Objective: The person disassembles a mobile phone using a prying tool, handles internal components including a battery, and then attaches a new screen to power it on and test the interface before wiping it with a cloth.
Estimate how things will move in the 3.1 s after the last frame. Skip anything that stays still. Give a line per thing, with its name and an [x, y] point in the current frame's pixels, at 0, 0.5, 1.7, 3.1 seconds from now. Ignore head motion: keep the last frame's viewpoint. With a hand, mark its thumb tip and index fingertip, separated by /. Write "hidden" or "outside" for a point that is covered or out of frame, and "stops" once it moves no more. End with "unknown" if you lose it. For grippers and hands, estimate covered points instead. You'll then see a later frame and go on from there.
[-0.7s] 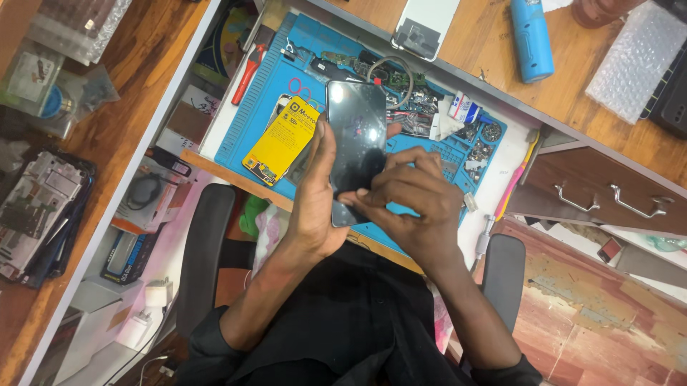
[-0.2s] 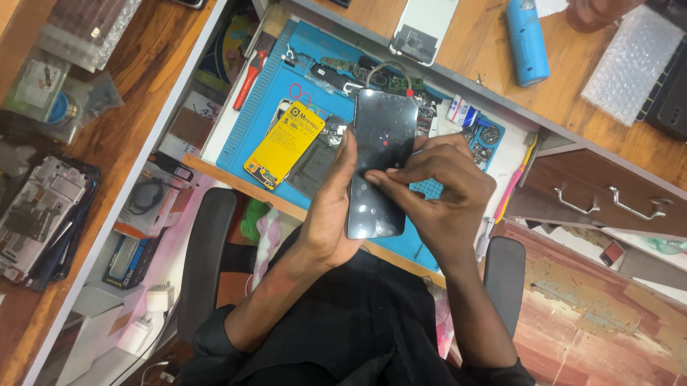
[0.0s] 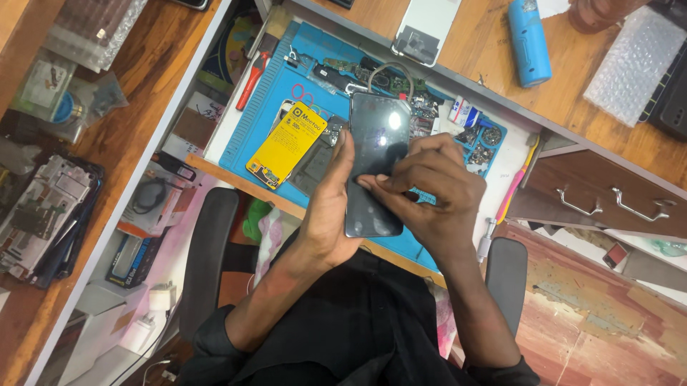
black smartphone: [378, 164] [369, 162] [374, 164] [353, 146]
left hand: [337, 138]/[379, 136] [325, 129]/[401, 135] [334, 129]/[403, 131] [302, 125]/[369, 100]
right hand: [364, 185]/[389, 185] [356, 223]/[377, 220] [369, 230]/[391, 221] [397, 211]/[414, 214]

